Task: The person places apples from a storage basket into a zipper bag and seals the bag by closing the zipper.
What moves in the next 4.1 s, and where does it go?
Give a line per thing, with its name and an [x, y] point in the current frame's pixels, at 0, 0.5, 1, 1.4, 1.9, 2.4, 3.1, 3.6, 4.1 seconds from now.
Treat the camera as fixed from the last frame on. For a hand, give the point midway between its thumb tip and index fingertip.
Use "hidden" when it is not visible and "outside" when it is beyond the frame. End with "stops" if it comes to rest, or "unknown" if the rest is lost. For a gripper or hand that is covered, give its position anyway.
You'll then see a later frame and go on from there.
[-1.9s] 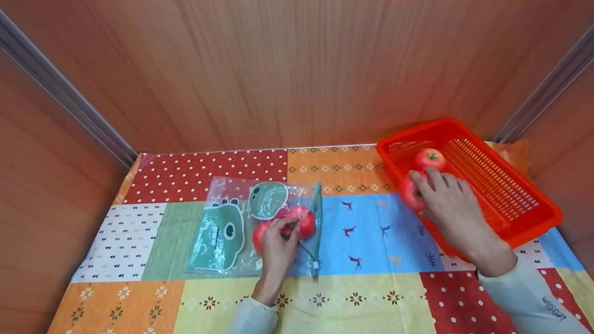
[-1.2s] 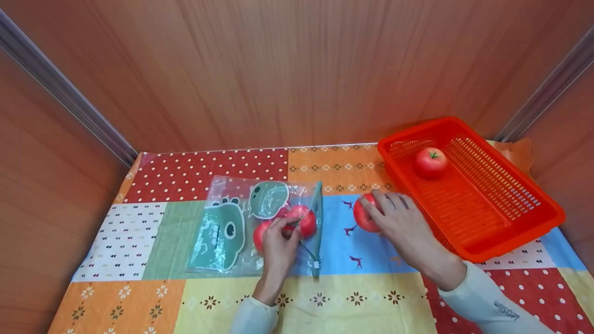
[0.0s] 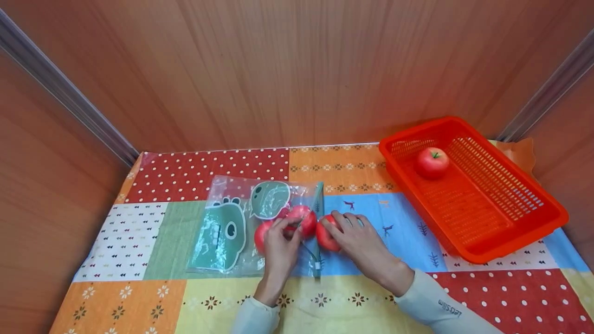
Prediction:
red apple: [329, 233] [325, 234] [317, 232] [315, 232] [312, 233] [308, 234] [306, 233] stops
right hand: [329, 236] [323, 239] [314, 235] [309, 236] [303, 235] [298, 232] [297, 234] [297, 233] [304, 228]

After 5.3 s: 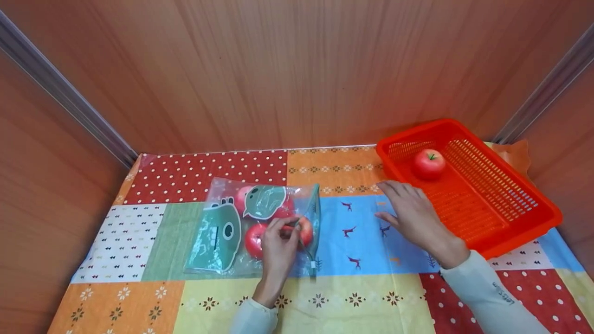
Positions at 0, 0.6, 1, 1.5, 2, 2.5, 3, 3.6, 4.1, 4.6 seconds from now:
red apple: [429, 164] [429, 164] [427, 164] [425, 164] [426, 163] [426, 164] [427, 164] [428, 176] [427, 181] [427, 184]
right hand: [373, 200] [409, 179] [419, 171] [421, 168] [423, 167] [422, 168] [422, 169] [421, 175] [420, 181] [419, 182]

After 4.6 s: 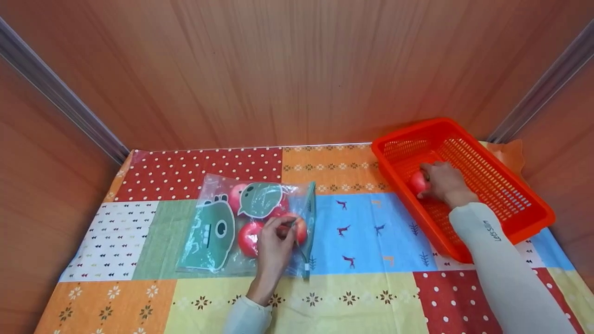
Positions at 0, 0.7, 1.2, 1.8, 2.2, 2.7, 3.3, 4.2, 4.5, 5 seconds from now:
red apple: [421, 183] [422, 189] [424, 194] [429, 197] [431, 199] [433, 194] [435, 185] [398, 187] [379, 197] [355, 209]
right hand: [414, 181] [414, 189] [416, 196] [420, 202] [419, 204] [427, 196] [431, 189] [398, 193] [379, 203] [355, 217]

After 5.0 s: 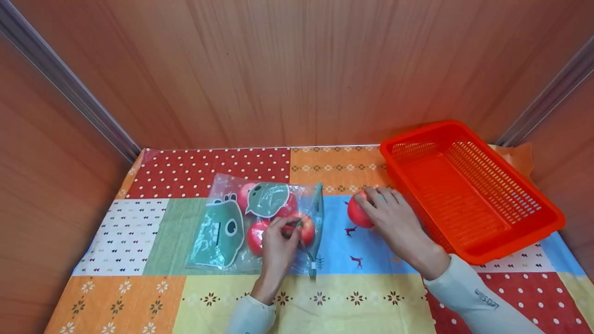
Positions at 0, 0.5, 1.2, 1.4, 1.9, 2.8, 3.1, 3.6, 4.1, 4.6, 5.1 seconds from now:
red apple: [363, 210] [342, 220] [328, 228] [328, 229] [325, 228] [317, 224] [316, 223] [313, 222] [306, 220] [301, 218] [300, 217]
right hand: [363, 217] [339, 226] [324, 232] [323, 232] [320, 232] [311, 228] [308, 225] [304, 223] [299, 220] [295, 215] [292, 219]

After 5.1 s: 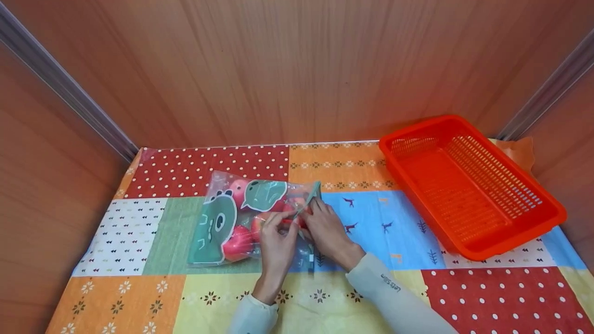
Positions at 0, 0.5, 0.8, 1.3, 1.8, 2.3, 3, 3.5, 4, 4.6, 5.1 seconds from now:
left hand: [293, 215] [293, 217] [292, 219] [295, 221] [297, 224] [298, 225] [298, 233] [300, 264] [295, 272] stops
right hand: [292, 217] [308, 214] [320, 202] [317, 192] [313, 188] [309, 186] [312, 186] stops

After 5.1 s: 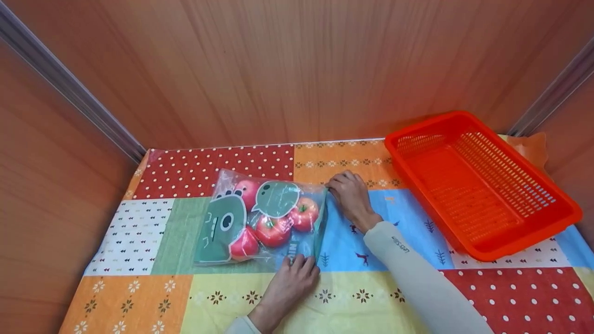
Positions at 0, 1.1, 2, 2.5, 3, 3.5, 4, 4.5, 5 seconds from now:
red apple: [273, 230] [282, 228] [294, 225] [299, 220] [303, 215] [307, 212] hidden hidden hidden
red apple: [303, 214] [315, 222] [327, 221] [330, 215] [334, 209] [339, 203] [344, 200] [348, 198] [355, 199]
clear zipper bag with green cartoon print: [263, 221] [275, 218] [293, 210] [306, 206] [315, 205] [323, 203] [333, 201] [339, 197] [348, 195]
left hand: [303, 272] [299, 280] [293, 253] [285, 237] [280, 228] [277, 219] [278, 209] [276, 195] [279, 185]
right hand: [321, 186] [342, 191] [363, 193] [377, 192] [389, 189] [403, 183] [416, 178] [429, 170] [441, 165]

